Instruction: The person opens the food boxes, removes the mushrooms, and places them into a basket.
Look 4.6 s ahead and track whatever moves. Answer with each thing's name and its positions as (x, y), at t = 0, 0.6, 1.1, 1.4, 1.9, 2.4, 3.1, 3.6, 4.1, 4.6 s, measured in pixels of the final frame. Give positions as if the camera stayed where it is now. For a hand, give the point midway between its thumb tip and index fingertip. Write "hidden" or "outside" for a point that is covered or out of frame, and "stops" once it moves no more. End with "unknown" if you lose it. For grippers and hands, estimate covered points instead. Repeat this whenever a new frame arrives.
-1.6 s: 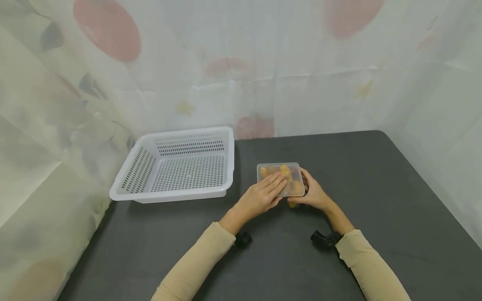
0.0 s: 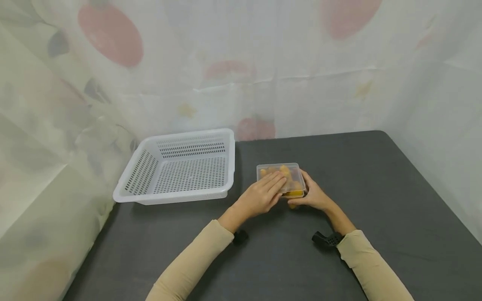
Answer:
clear plastic food box lid: (281, 178) (281, 176) (281, 173) (281, 170) (281, 170) (280, 169) (280, 166) (278, 160) (278, 153) (277, 151)
left hand: (279, 187) (279, 185) (278, 180) (278, 175) (271, 174) (258, 178) (256, 184) (257, 172) (258, 158) (262, 150)
right hand: (286, 184) (295, 175) (293, 176) (293, 175) (294, 175) (294, 175) (293, 174) stops

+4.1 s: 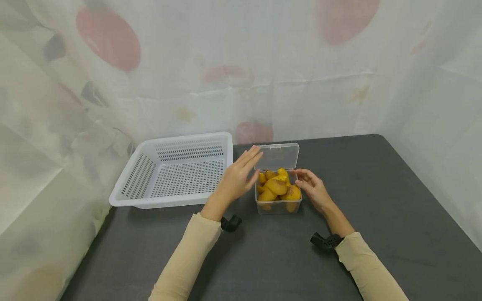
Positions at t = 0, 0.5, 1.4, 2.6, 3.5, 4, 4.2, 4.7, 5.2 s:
yellow-brown mushroom: (276, 186) (276, 186) (276, 186) (276, 188) (275, 187) (273, 184) (271, 182) (263, 176) (243, 169)
left hand: (256, 161) (260, 154) (262, 148) (271, 185) (272, 188) (270, 184) (267, 181) (260, 174) (240, 165)

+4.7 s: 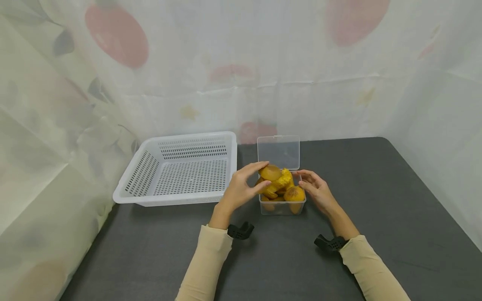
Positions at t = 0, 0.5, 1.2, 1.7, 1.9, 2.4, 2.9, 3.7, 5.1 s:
yellow-brown mushroom: (270, 176) (249, 168) (225, 161) (193, 182) (178, 191) stops
left hand: (264, 174) (245, 164) (219, 156) (217, 157) (224, 158) (242, 163) (262, 172) (277, 184) (276, 183)

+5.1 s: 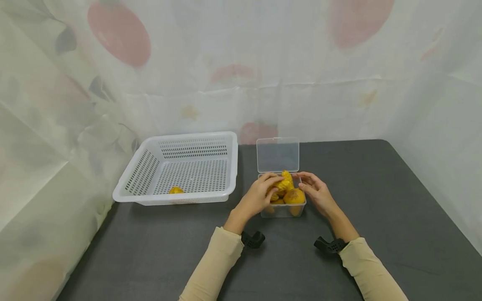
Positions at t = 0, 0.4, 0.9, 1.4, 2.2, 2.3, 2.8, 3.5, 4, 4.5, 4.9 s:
yellow mushroom with ridged stem: (279, 186) (277, 185) (273, 180) (265, 174) (245, 165) (242, 163) (230, 161) (223, 169) (219, 179) (214, 189) (214, 189)
left hand: (277, 184) (274, 181) (269, 175) (260, 169) (238, 159) (234, 157) (221, 154) (213, 154) (229, 157) (246, 162) (259, 169)

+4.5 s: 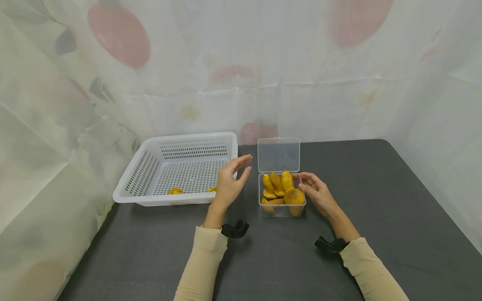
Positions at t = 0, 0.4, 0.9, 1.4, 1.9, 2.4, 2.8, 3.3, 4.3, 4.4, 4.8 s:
large yellow-brown mushroom: (295, 199) (295, 199) (295, 199) (295, 199) (295, 199) (297, 199) (297, 199) (294, 194) (287, 182) (284, 180) (273, 174)
left hand: (246, 163) (259, 170) (276, 181) (286, 190) (290, 195) (290, 195) (290, 195) (288, 189) (275, 177) (273, 175) (260, 168)

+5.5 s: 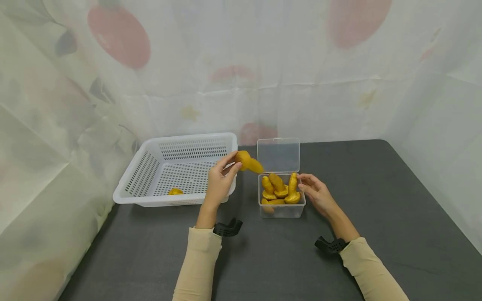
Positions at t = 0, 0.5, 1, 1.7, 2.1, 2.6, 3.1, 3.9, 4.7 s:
large yellow-brown mushroom: (249, 162) (231, 159) (220, 157) (221, 183) stops
left hand: (234, 158) (217, 156) (205, 156) (210, 157) (223, 158) (246, 163) (276, 178) (291, 180) (290, 182)

